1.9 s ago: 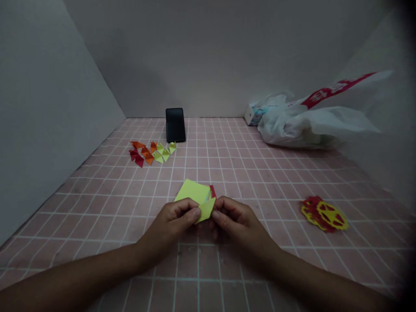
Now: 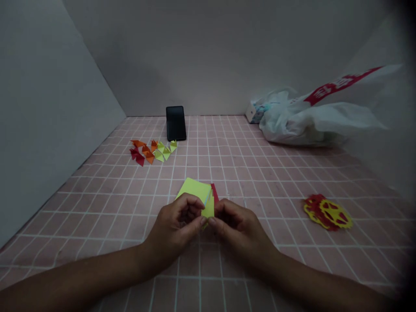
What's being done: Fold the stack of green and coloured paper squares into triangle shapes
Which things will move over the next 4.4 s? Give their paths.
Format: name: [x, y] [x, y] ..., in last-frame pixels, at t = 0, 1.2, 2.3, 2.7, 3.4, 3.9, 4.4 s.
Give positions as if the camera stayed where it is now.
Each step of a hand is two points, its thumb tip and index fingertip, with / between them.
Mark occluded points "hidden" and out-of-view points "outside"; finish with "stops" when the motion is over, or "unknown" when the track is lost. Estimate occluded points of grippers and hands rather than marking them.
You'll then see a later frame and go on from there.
left hand: [205, 217]/[202, 211] [203, 218]/[203, 221] [203, 216]/[203, 217] [209, 219]/[204, 214] [208, 216]/[202, 213] [207, 214]/[199, 210] [207, 216]/[202, 214]
right hand: [208, 219]/[214, 224] [212, 218]/[210, 223] [212, 216]/[214, 215] [206, 218]/[214, 219] [208, 219]/[213, 216] stops

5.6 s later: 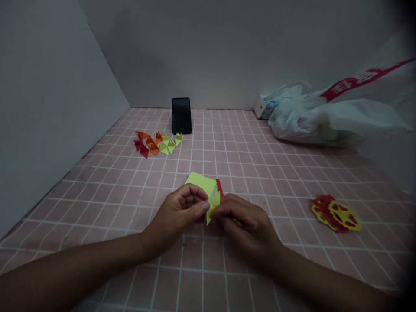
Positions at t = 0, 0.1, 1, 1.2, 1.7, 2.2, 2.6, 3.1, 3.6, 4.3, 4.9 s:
small folded yellow-green paper: [212, 208] [211, 208] [212, 208] [212, 209] [217, 205] [222, 212] [224, 213] [222, 211] [214, 209] [213, 217] [212, 213]
left hand: [210, 204]/[206, 201] [211, 206]/[205, 201] [210, 205]/[205, 197] [210, 207]/[205, 199] [216, 214]/[208, 219] [219, 222]/[210, 235] [219, 218]/[205, 227] [222, 218]/[215, 227] [217, 210]/[207, 209] [213, 213]/[208, 211] [211, 202]/[211, 208]
right hand: [223, 216]/[213, 225] [223, 219]/[212, 227] [213, 211]/[220, 220] [212, 213]/[217, 220] [219, 209]/[223, 221] [214, 212]/[224, 224] [216, 208]/[224, 220] [219, 217]/[216, 214] [216, 209]/[219, 219] [218, 214]/[221, 213] [225, 216]/[217, 221]

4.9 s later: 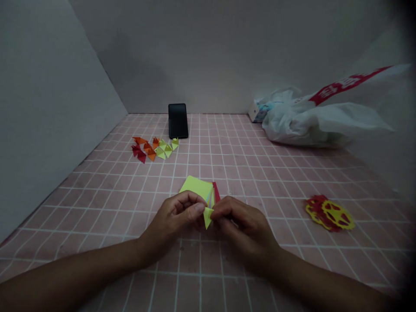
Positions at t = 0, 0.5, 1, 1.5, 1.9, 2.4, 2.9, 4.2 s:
small folded yellow-green paper: [208, 217] [211, 217] [209, 215] [210, 214] [212, 216] [210, 211] [207, 216] [204, 204]
left hand: [206, 205]/[207, 211] [206, 215]/[207, 219] [207, 213]/[208, 216] [209, 219]/[208, 226] [208, 217]/[205, 229] [205, 204]/[204, 212] [208, 213]/[200, 223] [203, 208]/[202, 213]
right hand: [220, 219]/[213, 224] [218, 208]/[215, 218] [213, 215]/[211, 221] [212, 215]/[215, 224] [215, 210]/[221, 222] [213, 209]/[220, 220] [206, 216]/[212, 224] [206, 205]/[210, 216]

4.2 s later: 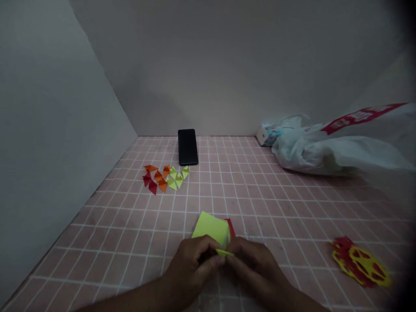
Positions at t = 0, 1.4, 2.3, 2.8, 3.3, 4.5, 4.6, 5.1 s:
small folded yellow-green paper: [223, 253] [225, 282] [220, 254] [222, 248] [223, 253] [222, 245] stops
left hand: [223, 258]/[221, 264] [226, 266]/[217, 283] [225, 258]/[217, 260] [225, 256]/[218, 260] [224, 254]/[217, 265] [223, 249]/[215, 264] [223, 250]/[214, 267] [222, 254]/[215, 266]
right hand: [227, 256]/[231, 269] [230, 295]/[235, 300] [221, 259]/[226, 266] [222, 240]/[226, 255] [224, 240]/[227, 258] [223, 255]/[234, 271] [224, 256]/[235, 273] [221, 269]/[232, 284]

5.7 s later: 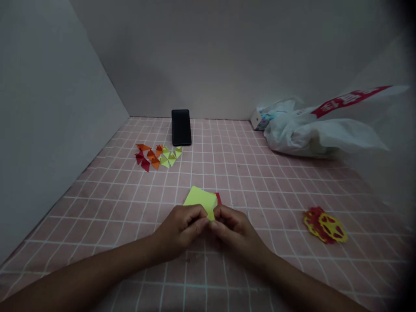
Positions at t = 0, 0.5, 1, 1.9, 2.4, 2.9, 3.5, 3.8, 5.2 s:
small folded yellow-green paper: [211, 214] [210, 217] [205, 226] [210, 220] [210, 223] stops
left hand: [209, 221]/[202, 232] [208, 219]/[201, 234] [205, 215]/[200, 228] [208, 217]/[201, 230] [209, 218]/[204, 231] [209, 217]/[203, 233] [212, 221]/[205, 232] [210, 221]/[207, 228] [211, 224]/[208, 222]
right hand: [209, 221]/[217, 231] [210, 218]/[214, 233] [205, 224]/[214, 239] [216, 223]/[213, 232] [214, 224]/[215, 230] [215, 232]/[216, 232] [211, 227]/[217, 233] [210, 226]/[221, 234] [211, 225]/[217, 230]

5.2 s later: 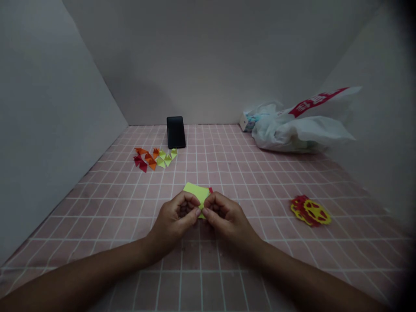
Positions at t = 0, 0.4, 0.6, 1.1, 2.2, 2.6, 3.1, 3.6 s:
right hand: [201, 210]/[207, 215] [202, 210]/[205, 206] [203, 211]/[205, 213] [203, 213]/[205, 216] [203, 215]/[203, 215] [203, 210]/[207, 210] [200, 210]/[207, 216] [200, 213]/[205, 223]

